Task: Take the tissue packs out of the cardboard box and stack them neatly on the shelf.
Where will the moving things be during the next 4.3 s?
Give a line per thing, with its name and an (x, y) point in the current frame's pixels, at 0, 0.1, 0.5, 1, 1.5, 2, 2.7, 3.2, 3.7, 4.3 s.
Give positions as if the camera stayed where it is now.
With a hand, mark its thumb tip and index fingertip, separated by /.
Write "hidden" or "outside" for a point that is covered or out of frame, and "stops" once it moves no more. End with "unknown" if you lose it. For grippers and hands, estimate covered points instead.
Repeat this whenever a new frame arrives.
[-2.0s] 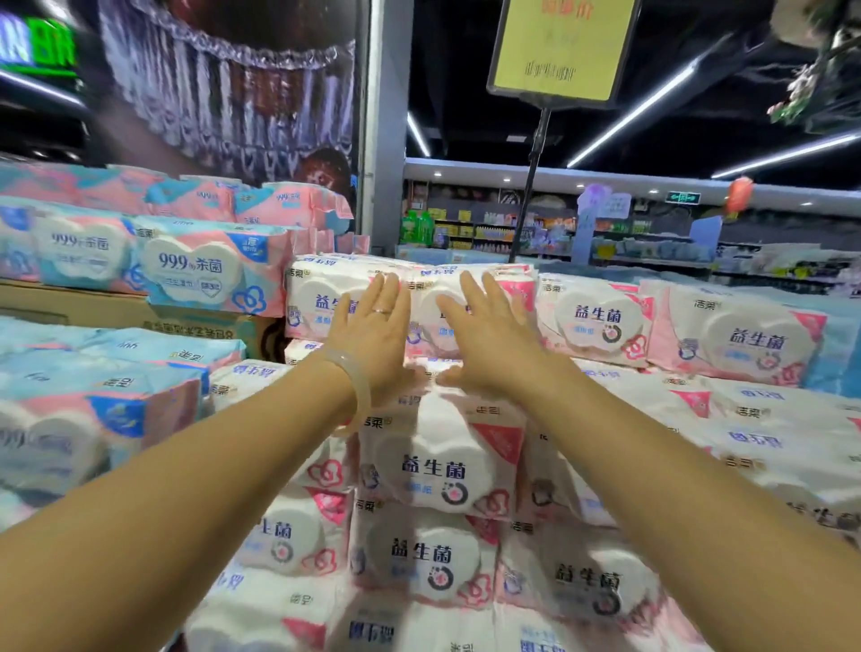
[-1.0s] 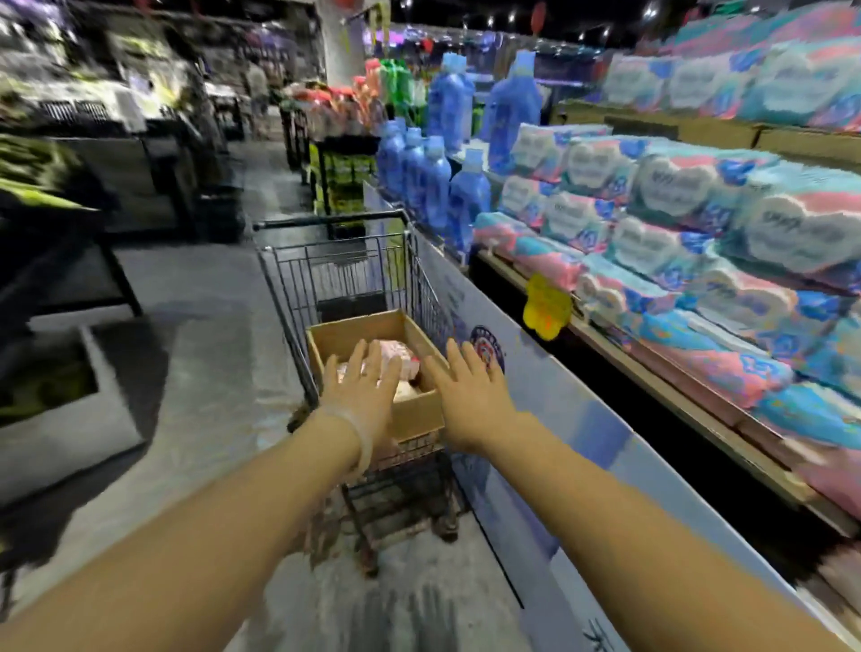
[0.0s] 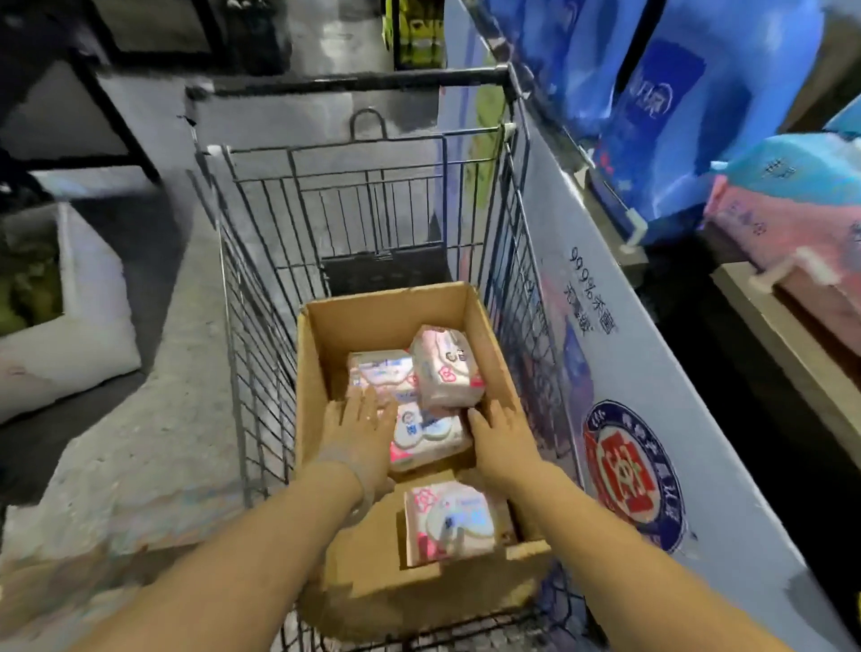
white and pink tissue pack: (447, 366) (447, 366) (450, 363) (445, 369) (416, 398) (459, 381) hidden hidden hidden hidden
left hand: (400, 472)/(393, 387) (409, 448)/(402, 378) (452, 349)/(422, 327) (450, 342)/(415, 329) (418, 394)/(406, 387) (464, 392)/(450, 367) unknown
right hand: (453, 471)/(468, 398) (454, 461)/(469, 400) (439, 363)/(449, 400) (441, 356)/(438, 386) (419, 403)/(427, 391) (469, 408)/(488, 364) unknown

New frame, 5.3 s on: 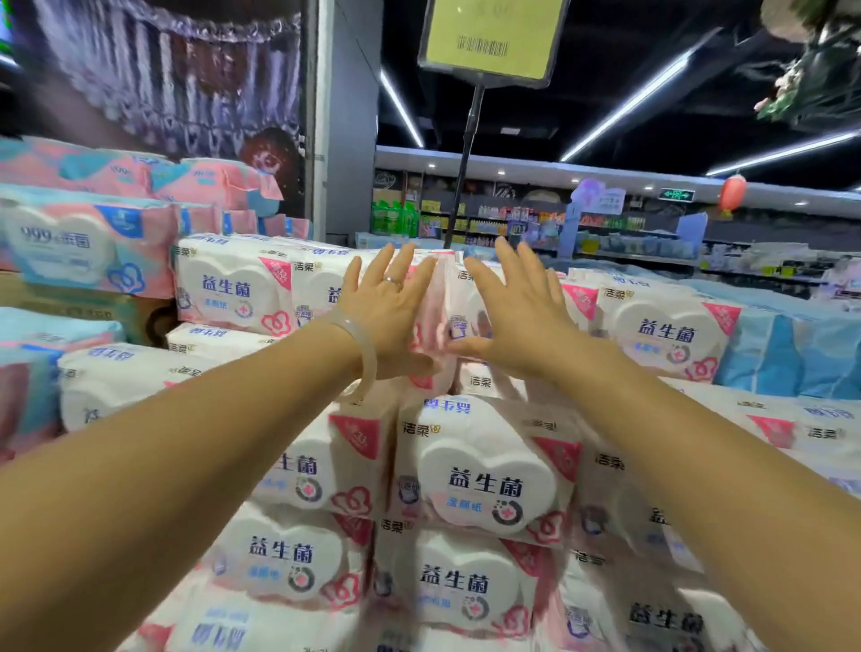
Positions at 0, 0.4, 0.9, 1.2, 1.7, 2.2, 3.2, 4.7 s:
left hand: (445, 360)/(430, 248) (10, 505)/outside unknown
right hand: (442, 341)/(466, 248) (32, 464)/(59, 332) unknown

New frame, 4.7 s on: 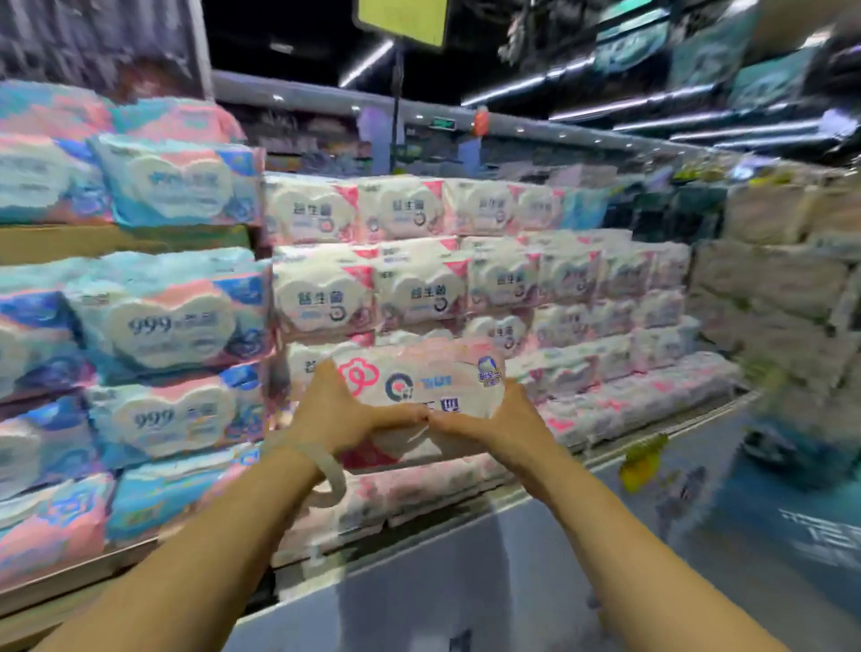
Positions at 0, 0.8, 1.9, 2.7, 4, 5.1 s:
white and pink tissue pack: (420, 399) (583, 217) (566, 208) (568, 200) (548, 205) (555, 202)
left hand: (430, 414)/(394, 372) (596, 214)/(548, 216) (571, 222)/(559, 186) (565, 211)/(547, 147) (544, 215)/(516, 185) (548, 220)/(536, 176)
right hand: (425, 423)/(453, 386) (587, 232)/(590, 216) (576, 223)/(577, 200) (579, 216)/(561, 185) (552, 215)/(546, 182) (546, 227)/(546, 172)

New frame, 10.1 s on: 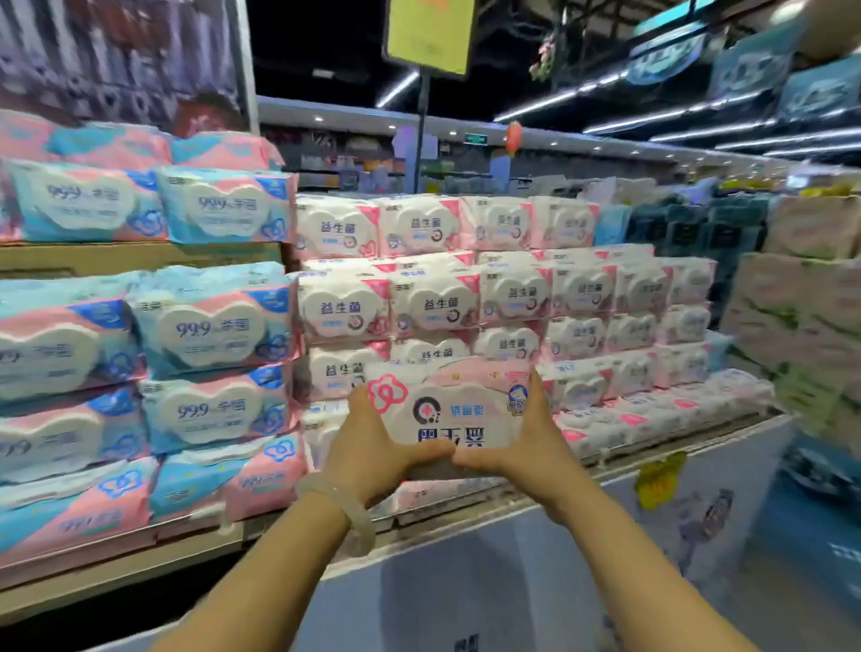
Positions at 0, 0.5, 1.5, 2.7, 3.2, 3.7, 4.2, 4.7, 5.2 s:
white and pink tissue pack: (448, 414) (637, 317) (622, 234) (678, 232) (643, 220) (629, 223) stops
left hand: (460, 450)/(411, 392) (656, 330)/(619, 300) (639, 242)/(601, 230) (655, 242)/(626, 219) (630, 212)/(616, 184) (622, 224)/(612, 200) (629, 235)/(612, 195) (558, 257)/(537, 208) (311, 516)/(210, 458)
right hand: (450, 466)/(497, 365) (641, 341)/(683, 286) (632, 253)/(633, 217) (687, 232)/(680, 218) (647, 213)/(650, 205) (632, 227)/(647, 201) (621, 235)/(631, 193) (548, 263)/(536, 214) (312, 520)/(231, 438)

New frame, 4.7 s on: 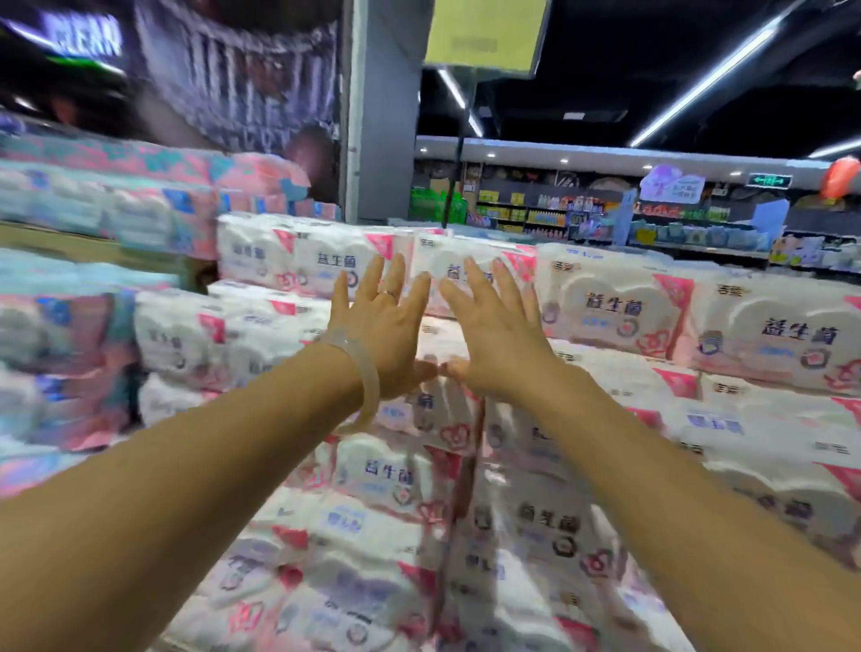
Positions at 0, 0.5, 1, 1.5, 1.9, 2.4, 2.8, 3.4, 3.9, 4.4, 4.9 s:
white and pink tissue pack: hidden outside outside outside outside outside outside outside outside outside (47, 367)
left hand: (446, 352)/(427, 256) outside outside outside outside outside outside outside outside outside outside/(10, 343)
right hand: (439, 357)/(437, 269) outside outside outside outside outside outside outside outside outside (14, 399)/(99, 357)

